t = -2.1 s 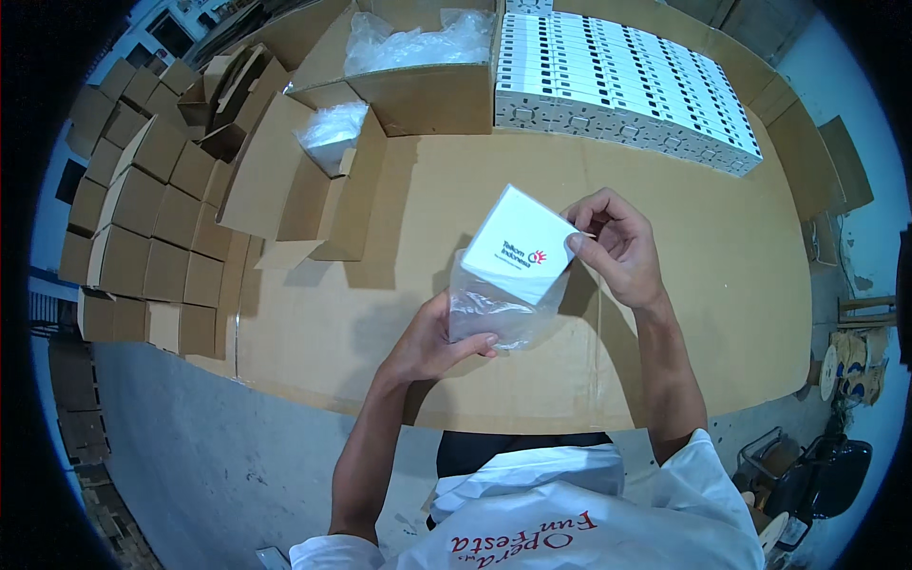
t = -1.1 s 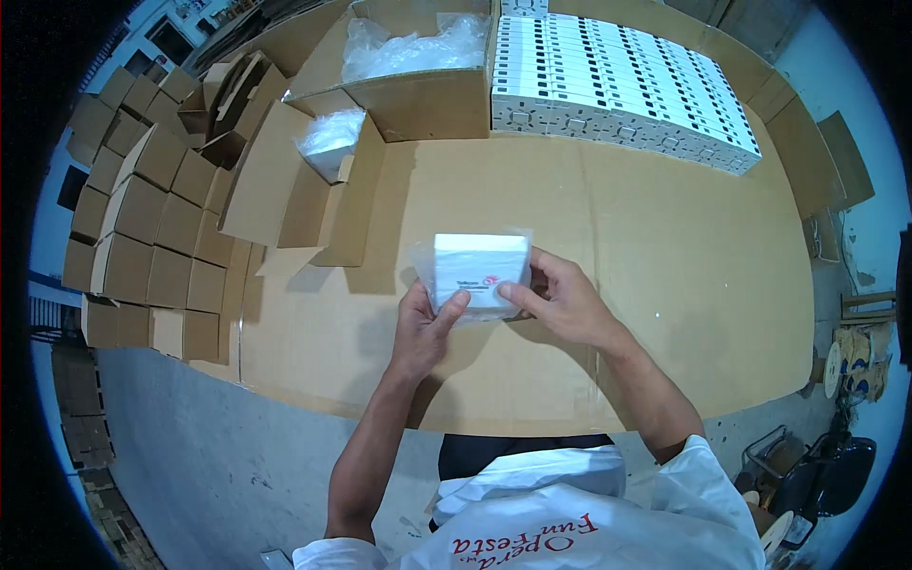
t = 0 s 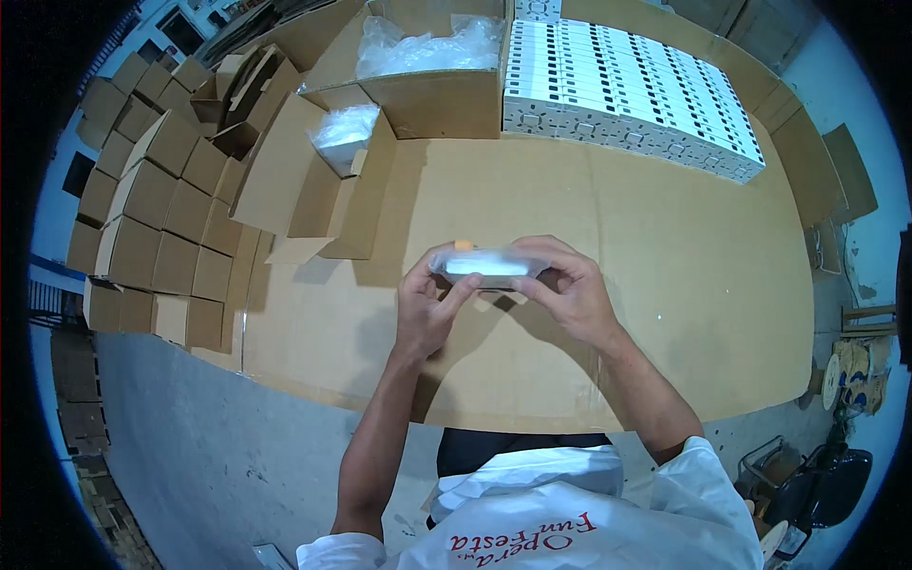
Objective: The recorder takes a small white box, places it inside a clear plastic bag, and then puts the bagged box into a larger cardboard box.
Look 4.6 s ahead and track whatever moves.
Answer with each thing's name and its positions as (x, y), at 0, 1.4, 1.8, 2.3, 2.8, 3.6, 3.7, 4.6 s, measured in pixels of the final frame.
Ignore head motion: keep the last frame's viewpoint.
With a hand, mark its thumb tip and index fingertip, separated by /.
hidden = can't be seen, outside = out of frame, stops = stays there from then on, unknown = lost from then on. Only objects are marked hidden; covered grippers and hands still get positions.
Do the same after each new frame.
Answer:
small white box with logo: (489, 268) (498, 258) (493, 258) (336, 127) (307, 156) (323, 171) (323, 175) (337, 160)
clear plastic bag: (489, 266) (498, 254) (491, 258) (330, 132) (304, 157) (319, 168) (319, 172) (335, 156)
left hand: (473, 280)/(469, 251) (462, 227)/(478, 223) (468, 270)/(465, 241) (425, 273)/(422, 244) (409, 280)/(409, 264) (415, 275)/(416, 263) (414, 276)/(414, 267) (448, 237)/(448, 225)
right hand: (519, 275)/(508, 257) (533, 261)/(527, 238) (512, 263)/(514, 244) (322, 151)/(329, 133) (288, 170)/(290, 155) (304, 180)/(294, 165) (305, 183)/(291, 169) (392, 46)/(394, 31)

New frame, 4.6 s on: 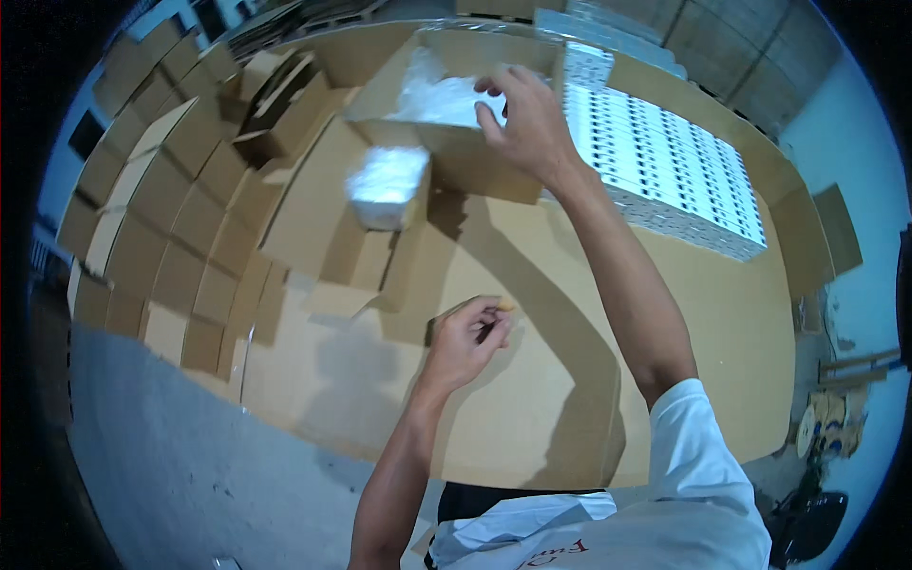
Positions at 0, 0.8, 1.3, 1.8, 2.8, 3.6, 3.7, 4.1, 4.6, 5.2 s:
small white box with logo: (587, 68) (583, 51) (580, 65) (576, 239) (542, 306) (544, 303) (548, 300) (548, 308) stops
clear plastic bag: hidden hidden hidden hidden hidden hidden hidden hidden (523, 75) (574, 300)
left hand: (503, 325)/(503, 312) (521, 282)/(522, 269) (513, 298)/(514, 287) (500, 314)/(499, 294) (536, 323)/(528, 293) (534, 96)/(525, 74) (532, 81)/(529, 59) (512, 90)/(545, 84) (526, 51)/(528, 45) (533, 276)/(517, 246)
right hand: (479, 112)/(482, 94) (606, 55)/(607, 39) (606, 66)/(605, 52) (610, 258)/(612, 232) (586, 328)/(596, 320) (591, 312)/(609, 301) (595, 304)/(617, 294) (597, 304)/(622, 279) (609, 306)/(633, 280) (644, 354)/(678, 302)

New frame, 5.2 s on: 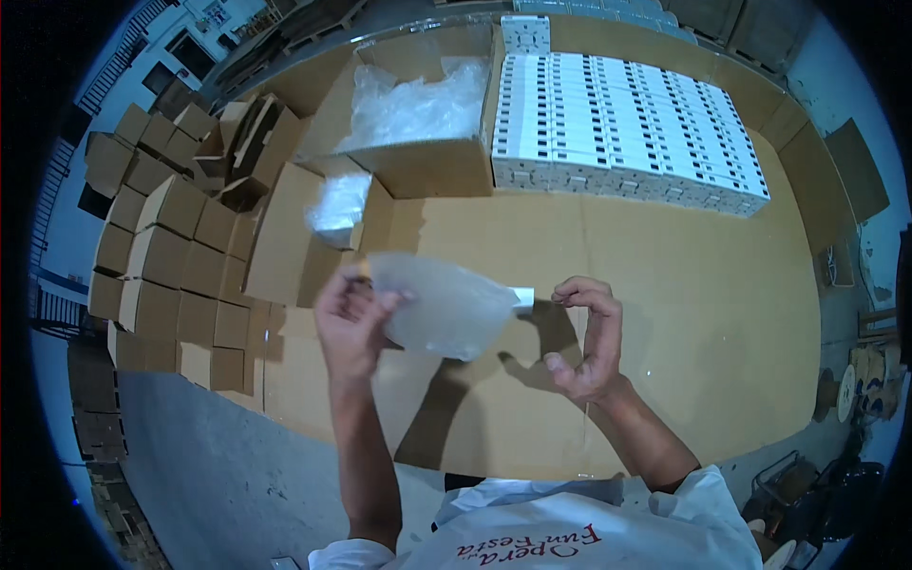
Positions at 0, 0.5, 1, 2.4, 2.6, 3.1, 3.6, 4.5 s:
small white box with logo: (519, 299) (519, 299) (519, 299) (519, 299) (519, 299) (519, 299) (495, 297) (508, 323)
clear plastic bag: (442, 306) (491, 393) (492, 392) (471, 406) (477, 407) (481, 405) (482, 395) (481, 390)
left hand: (392, 292)/(378, 267) (466, 380)/(446, 346) (463, 378)/(426, 342) (480, 429)/(449, 368) (484, 428)/(464, 381) (486, 423)/(463, 377) (482, 422)/(464, 379) (479, 419)/(462, 380)
right hand: (541, 352)/(573, 296) (523, 367)/(526, 360) (527, 372)/(527, 367) (502, 421)/(503, 414) (503, 419)/(497, 412) (505, 422)/(483, 410) (515, 335)/(511, 315) (534, 365)/(543, 348)

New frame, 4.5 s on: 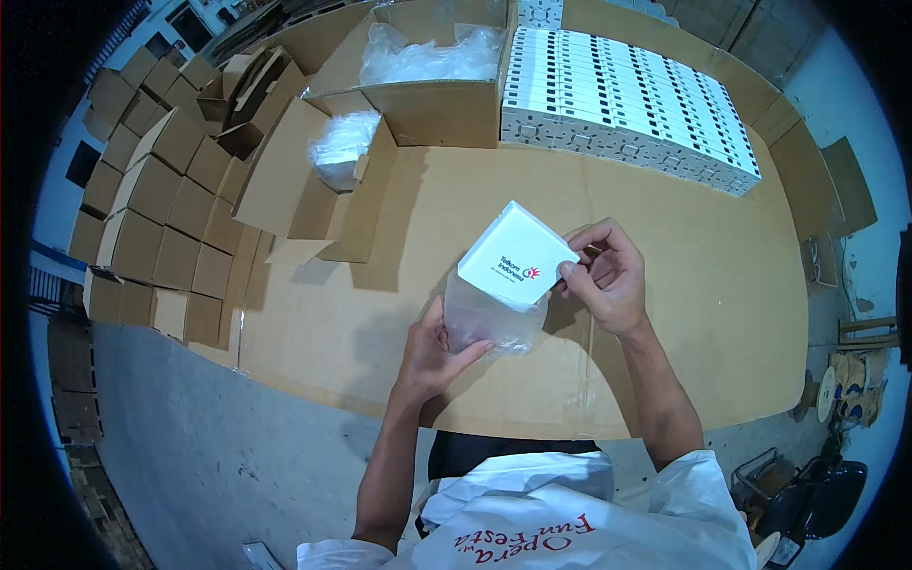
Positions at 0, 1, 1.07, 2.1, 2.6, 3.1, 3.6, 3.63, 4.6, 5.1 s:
small white box with logo: (517, 256) (491, 293) (486, 286) (500, 294) (500, 259) (501, 292) (499, 272) (500, 270) (503, 261) (352, 156)
clear plastic bag: (494, 312) (493, 316) (489, 309) (499, 288) (496, 255) (506, 304) (502, 265) (503, 263) (501, 261) (349, 159)
left hand: (491, 346)/(473, 301) (486, 313)/(481, 288) (481, 305)/(477, 276) (468, 273)/(477, 264) (472, 251)/(475, 231) (488, 340)/(500, 326) (467, 249)/(485, 259) (465, 246)/(485, 256) (472, 282)/(462, 245) (434, 288)/(426, 264)
right hand: (563, 266)/(572, 249) (533, 281)/(535, 258) (533, 278)/(535, 251) (534, 270)/(521, 262) (527, 260)/(521, 243) (539, 330)/(527, 323) (533, 263)/(534, 242) (534, 259)/(535, 238) (509, 267)/(508, 250) (324, 186)/(328, 167)

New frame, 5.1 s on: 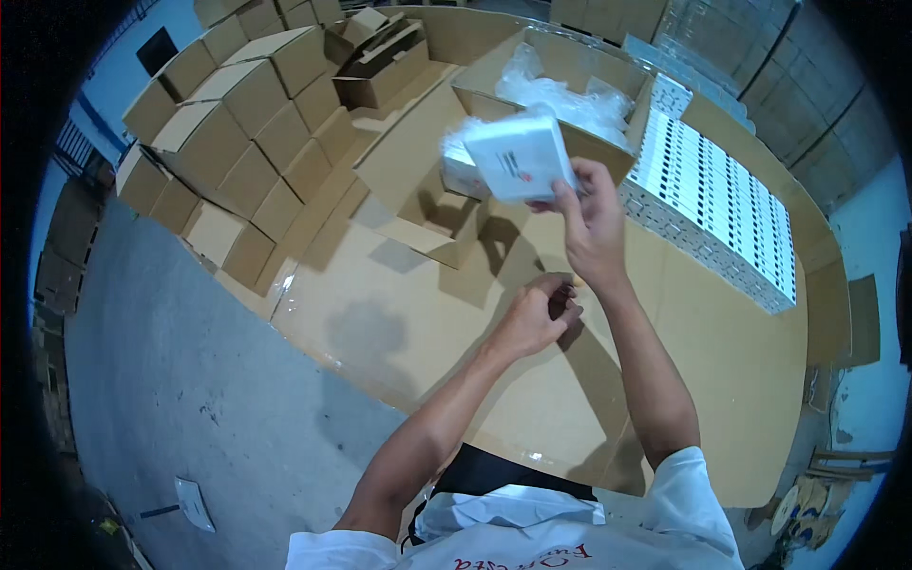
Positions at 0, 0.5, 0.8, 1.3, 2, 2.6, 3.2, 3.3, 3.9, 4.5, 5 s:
small white box with logo: (520, 157) (475, 151) (468, 174) (464, 180) (473, 167) stops
clear plastic bag: (514, 157) (470, 149) (464, 170) (463, 176) (472, 162) stops
small white box with logo: (670, 97) (670, 97) (670, 97) (670, 97) (670, 97) (676, 83) (679, 89) (683, 91) (628, 258) (618, 273) (625, 259)
left hand: (575, 310)/(571, 286) (564, 308)/(563, 297) (560, 311)/(558, 300) (560, 319)/(566, 299) (597, 291)/(594, 280) (627, 256)/(624, 248) (624, 256)/(623, 250) (623, 260)/(622, 253) (603, 253)/(614, 261) (636, 284)/(632, 254) (638, 269)/(634, 240)
right hand: (553, 182)/(557, 166) (485, 157)/(495, 143) (470, 178)/(477, 160) (474, 185)/(481, 167) (581, 102)/(591, 94) (701, 87)/(701, 70) (698, 90)/(698, 78) (703, 93)/(703, 82) (672, 279)/(679, 257) (665, 300)/(672, 293) (675, 294)/(683, 276)

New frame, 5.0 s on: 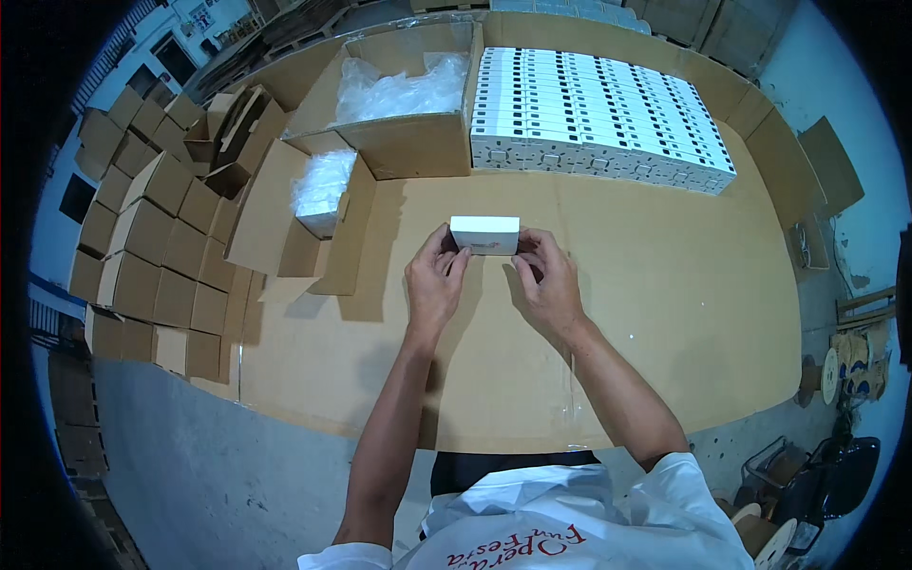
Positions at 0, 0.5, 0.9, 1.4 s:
left hand: (465, 252)/(452, 223) (453, 276)/(422, 231) (410, 196)/(394, 160) (367, 74)/(367, 51)
right hand: (517, 259)/(519, 234) (506, 266)/(516, 234) (503, 254)/(509, 223) (516, 233)/(519, 202)

